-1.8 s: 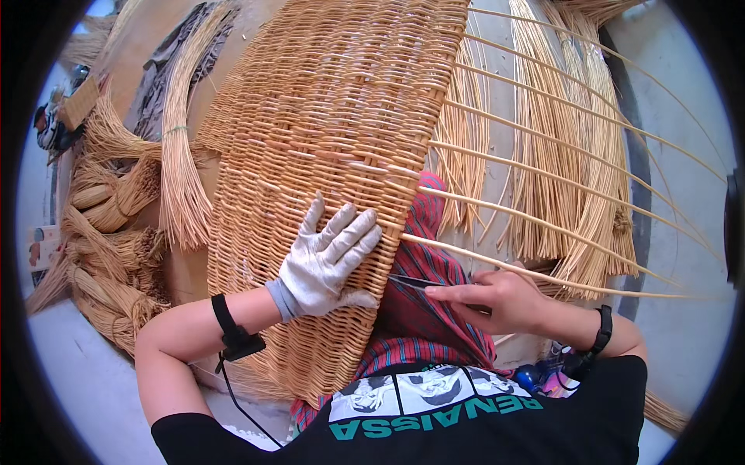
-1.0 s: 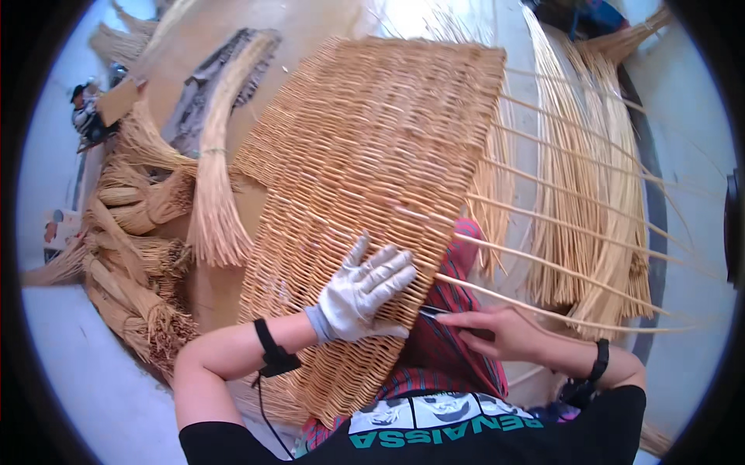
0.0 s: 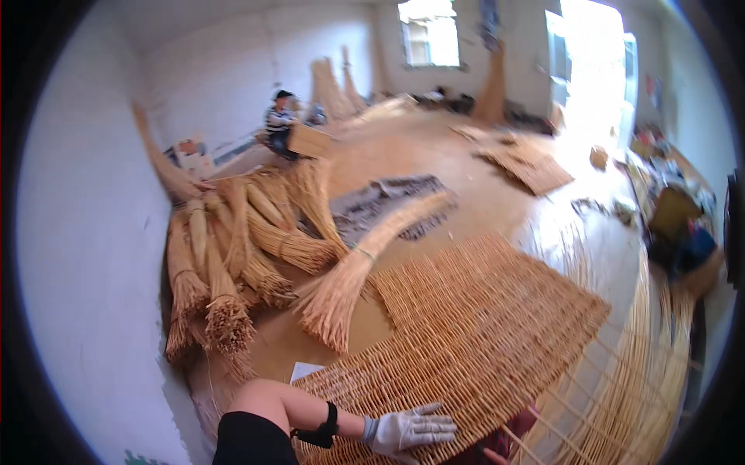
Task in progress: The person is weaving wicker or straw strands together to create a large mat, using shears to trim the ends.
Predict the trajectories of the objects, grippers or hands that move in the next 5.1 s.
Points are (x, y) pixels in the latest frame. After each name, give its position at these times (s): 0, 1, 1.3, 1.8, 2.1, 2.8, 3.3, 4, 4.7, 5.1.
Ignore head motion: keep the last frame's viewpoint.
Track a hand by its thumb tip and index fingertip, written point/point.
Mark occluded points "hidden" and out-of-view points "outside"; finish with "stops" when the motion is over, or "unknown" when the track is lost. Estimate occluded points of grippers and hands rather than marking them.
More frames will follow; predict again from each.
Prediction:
large woven wicker mat: (477, 355) (466, 350) (504, 358) (486, 342) (481, 331) (482, 343) (472, 355) (463, 375) stops
long pale willow rod: hidden hidden hidden hidden hidden (499, 441) outside outside outside (549, 454)
left hand: (418, 463)/(454, 433) (400, 444)/(426, 425) (418, 447)/(445, 426) (399, 449)/(425, 429) (390, 455)/(415, 435) (400, 452)/(431, 435) (413, 454)/(439, 434) (433, 452)/(460, 412) (431, 456)/(466, 419) (431, 457)/(464, 421)
right hand: outside/(486, 452) (619, 351)/(645, 327) (626, 358)/(649, 336) (533, 425)/(534, 419) (514, 435)/(517, 429) outside outside outside (499, 460)/(493, 442) (498, 450)/(480, 441)

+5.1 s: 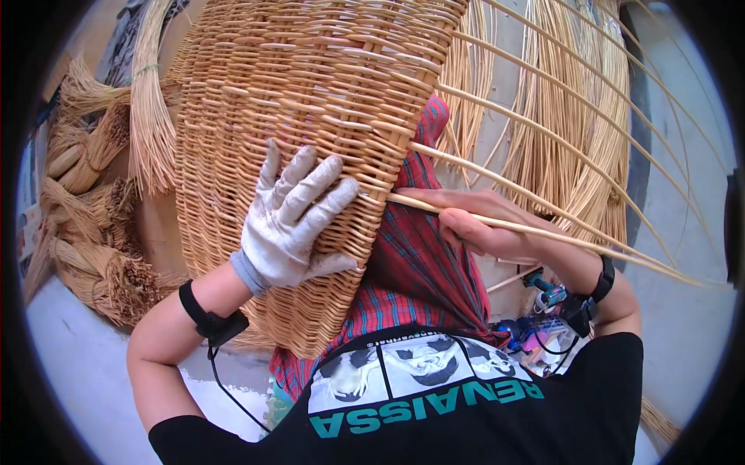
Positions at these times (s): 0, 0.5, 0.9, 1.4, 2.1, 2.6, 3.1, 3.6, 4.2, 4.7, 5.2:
large woven wicker mat: (297, 116) (287, 135) (301, 135) (293, 178) (301, 141) (314, 96) (308, 100) (288, 55) (285, 59) (276, 56) (254, 100)
wooden-handled metal awl: (440, 215) (482, 258) (497, 254) (443, 273) (440, 249) (430, 253) (446, 248) (448, 194) stops
long pale willow rod: (547, 235) (567, 158) stops
left hand: (351, 263)/(351, 185) (361, 259)/(357, 168) (357, 256)/(356, 174) (358, 262)/(355, 166) (356, 253)/(366, 174) (354, 258)/(376, 184) (347, 313)/(356, 260) (327, 275)/(328, 234) (341, 271)/(345, 235) (341, 257)/(345, 224) (326, 264)/(328, 227)
right hand: (441, 218)/(403, 198) (490, 268)/(477, 219) (511, 219)/(465, 213) (458, 299)/(438, 268) (459, 259)/(425, 253) (428, 271)/(394, 237) (463, 258)/(424, 217) (485, 144)/(470, 140) (423, 159)/(431, 150) (447, 125)/(452, 117) (594, 195)/(584, 195)

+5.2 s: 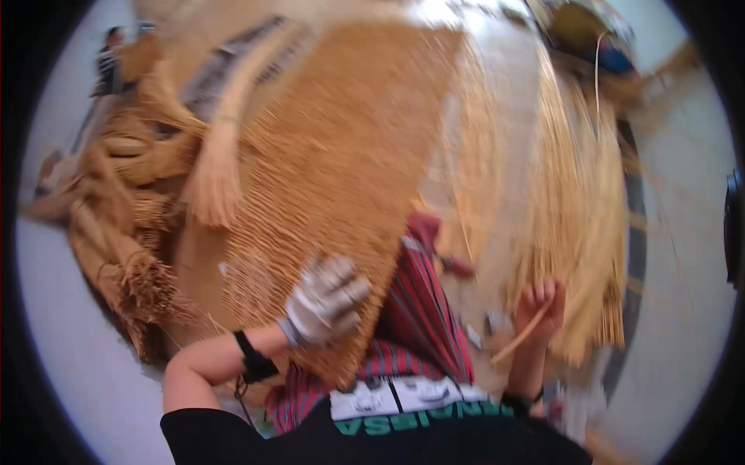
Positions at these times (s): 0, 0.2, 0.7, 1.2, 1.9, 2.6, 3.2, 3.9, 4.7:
large woven wicker mat: (338, 186) (345, 195) (353, 203) (356, 197) (348, 196) (351, 211) (351, 214) (358, 197) (366, 188)
wooden-handled metal awl: (445, 262) (445, 262) (445, 262) (445, 267) (487, 309) (456, 314) (446, 308) (445, 298) (460, 294)
long pale willow rod: (536, 320) (540, 316) (542, 298) (540, 278) (549, 290) stops
left hand: (351, 317)/(363, 286) (352, 319)/(367, 285) (364, 315)/(366, 280) (378, 315)/(381, 241) (378, 306)/(389, 248) (382, 300)/(383, 232) (381, 303)/(382, 235) (382, 312)/(396, 252) (355, 355)/(368, 301)
right hand: (565, 285)/(557, 285) (552, 318)/(563, 304) (499, 287)/(513, 279) (457, 254)/(431, 258) (490, 334)/(487, 322) (462, 341)/(456, 310) (456, 334)/(439, 309) (457, 326)/(433, 303) (454, 306)/(425, 299)

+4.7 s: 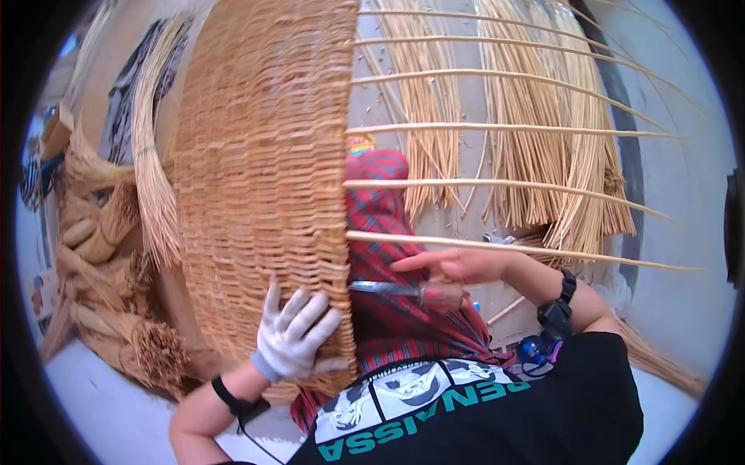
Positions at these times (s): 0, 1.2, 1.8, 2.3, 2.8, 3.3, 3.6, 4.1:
large woven wicker mat: (268, 174) (243, 173) (259, 193) (256, 193) (263, 191) (265, 178) (258, 199) (266, 247)
wooden-handled metal awl: (417, 292) (417, 292) (417, 292) (417, 292) (417, 292) (425, 273) (413, 266) (452, 189)
long pale willow rod: hidden (506, 259) (549, 276) (549, 254) (543, 262) (534, 268) (522, 221) (505, 244)
left hand: (344, 360)/(327, 305) (354, 340)/(339, 291) (354, 322)/(323, 268) (361, 325)/(336, 261) (359, 324)/(336, 266) (362, 326)/(338, 267) (358, 321)/(332, 264) (352, 299)/(319, 240)
right hand: (428, 267)/(395, 263) (515, 247)/(514, 235) (459, 270)/(471, 272) (467, 261)/(477, 252) (509, 240)/(482, 265) (442, 252)/(413, 263) (421, 249)/(386, 252) (470, 210)/(462, 197)

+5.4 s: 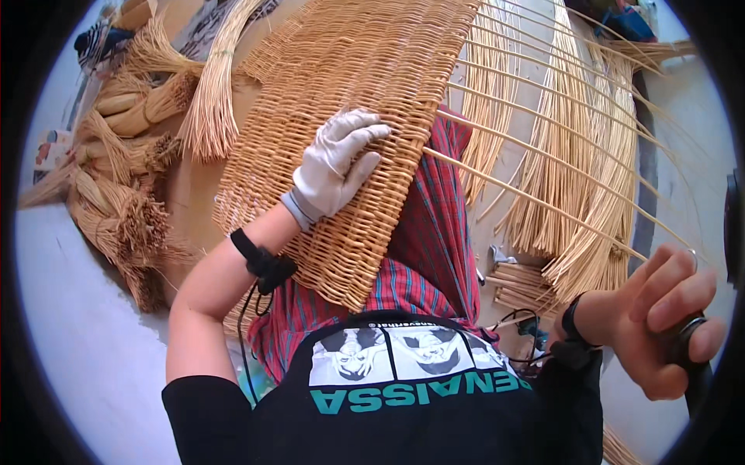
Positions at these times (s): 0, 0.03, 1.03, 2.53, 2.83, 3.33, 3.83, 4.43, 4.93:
large woven wicker mat: (343, 122) (343, 124) (357, 105) (364, 94) (366, 89) (375, 77) (372, 61) (341, 36) (354, 60)
wooden-handled metal awl: (691, 360) (691, 362) (464, 227) (474, 226) (471, 219) (471, 214) (472, 188) stops
long pale willow rod: hidden hidden hidden hidden hidden hidden (490, 64) (458, 61) (562, 117)
left hand: (377, 156)/(385, 130) (377, 154)/(385, 129) (398, 224)/(408, 135) (402, 233)/(418, 155) (402, 232)/(416, 152) (401, 227)/(410, 143) (377, 254)/(381, 179) (381, 256)/(376, 184) (367, 238)/(364, 178)
right hand: (657, 399)/(689, 357) (655, 403)/(686, 364) (469, 256)/(456, 225) (486, 252)/(463, 223) (478, 239)/(452, 213) (482, 236)/(434, 207) (448, 200)/(446, 193) (443, 179)/(444, 182) (540, 187)/(536, 182)

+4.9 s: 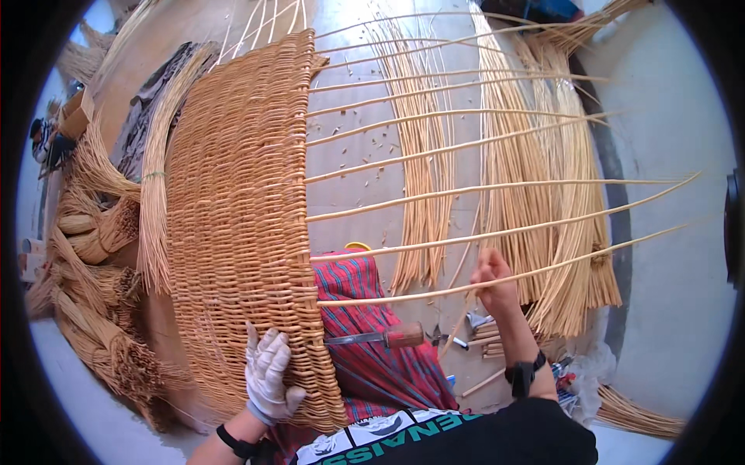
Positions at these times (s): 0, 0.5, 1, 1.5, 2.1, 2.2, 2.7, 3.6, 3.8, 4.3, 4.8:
large woven wicker mat: (244, 221) (244, 266) (248, 263) (250, 262) (245, 260) (249, 256) (254, 271) (239, 267) (244, 275) (243, 291) (246, 282)
wooden-handled metal awl: (382, 337) (382, 337) (382, 337) (382, 337) (382, 337) (388, 336) (385, 339) (436, 292) (445, 307) (399, 364) (397, 360)
long pale willow rod: (477, 221) (539, 314) (503, 338) (509, 326) (433, 369) (416, 374) (400, 339) (436, 347) stops
left hand: (308, 391)/(288, 345) (318, 365)/(282, 321) (320, 371)/(287, 325) (327, 375)/(307, 331) (328, 376)/(308, 331) (330, 376)/(310, 331) (332, 383)/(310, 332) (338, 374)/(308, 319) (337, 372)/(307, 315) (337, 379)/(304, 318) (343, 375)/(312, 317)
right hand: (478, 268)/(475, 261) (615, 322)/(618, 311) (494, 323)/(508, 314) (528, 318)/(544, 308) (426, 348)/(402, 335) (402, 340)/(377, 328) (378, 326)/(354, 335) (439, 299)/(414, 298) (447, 298)/(417, 294) (419, 382)/(387, 365) (418, 366)/(381, 364)

